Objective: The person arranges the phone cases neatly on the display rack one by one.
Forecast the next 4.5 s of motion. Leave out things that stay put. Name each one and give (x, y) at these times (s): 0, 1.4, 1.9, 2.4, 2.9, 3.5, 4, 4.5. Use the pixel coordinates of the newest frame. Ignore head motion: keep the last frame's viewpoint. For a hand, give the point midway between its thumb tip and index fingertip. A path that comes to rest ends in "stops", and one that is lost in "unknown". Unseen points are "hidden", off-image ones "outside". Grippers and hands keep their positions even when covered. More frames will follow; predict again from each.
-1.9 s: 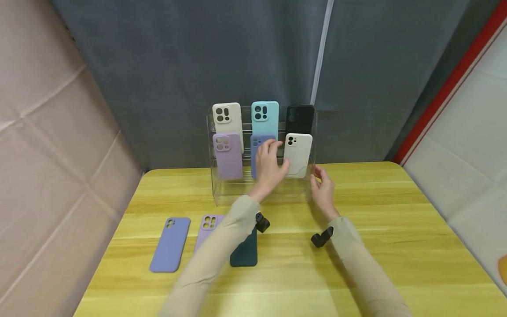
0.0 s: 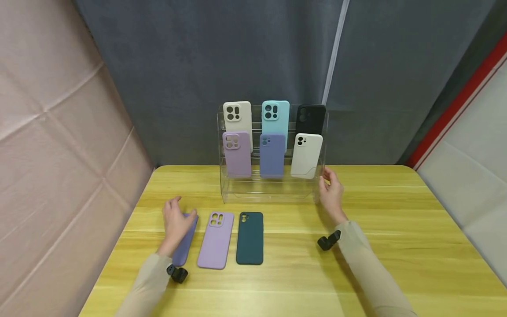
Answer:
periwinkle blue phone case: (184, 240) (184, 234) (195, 222) (209, 204) (222, 188) (236, 169) (240, 166) (241, 173)
left hand: (185, 205) (185, 215) (197, 200) (211, 183) (222, 169) (236, 152) (241, 150) (241, 157)

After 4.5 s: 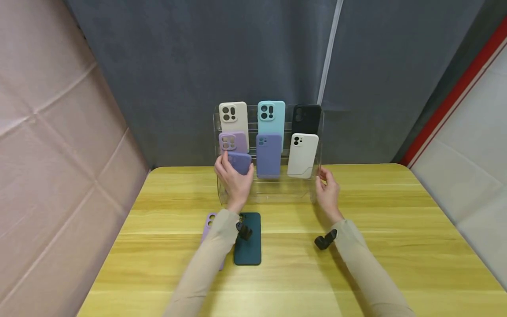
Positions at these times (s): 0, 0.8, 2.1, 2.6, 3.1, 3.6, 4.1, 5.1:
lilac phone case: (211, 233) (211, 233) (211, 233) (211, 233) (211, 233) (211, 233) (214, 243) (231, 220)
left hand: (238, 158) (238, 165) (227, 172) (214, 194) (218, 212) (223, 220) (222, 221) (237, 196)

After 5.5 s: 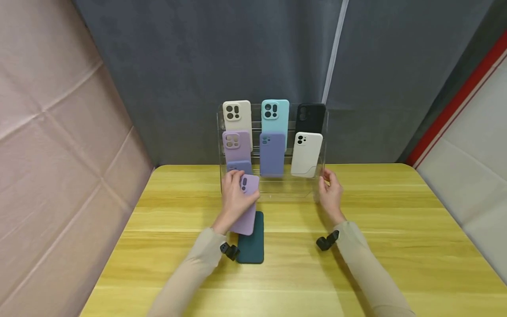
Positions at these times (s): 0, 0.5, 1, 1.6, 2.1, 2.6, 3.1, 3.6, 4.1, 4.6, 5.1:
lilac phone case: (246, 205) (261, 185) (274, 173) (275, 175) stops
left hand: (250, 182) (262, 163) (274, 152) (280, 156) (280, 161) (278, 161) (267, 171) (256, 190) (254, 208) (258, 217) (259, 221)

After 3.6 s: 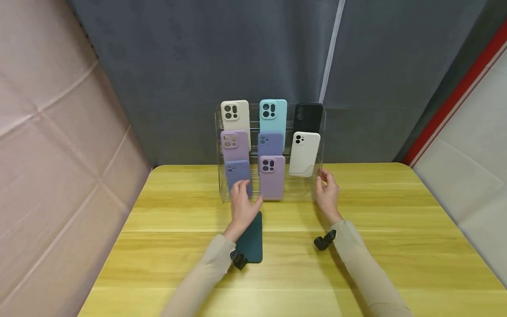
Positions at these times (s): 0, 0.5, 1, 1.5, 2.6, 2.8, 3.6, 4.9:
dark green phone case: (250, 237) (250, 237) (250, 237) (249, 238) (271, 214) (278, 202) (302, 171) (307, 170)
left hand: (254, 189) (253, 207) (256, 216) (257, 220) (278, 192) (285, 180) (304, 151) (312, 155)

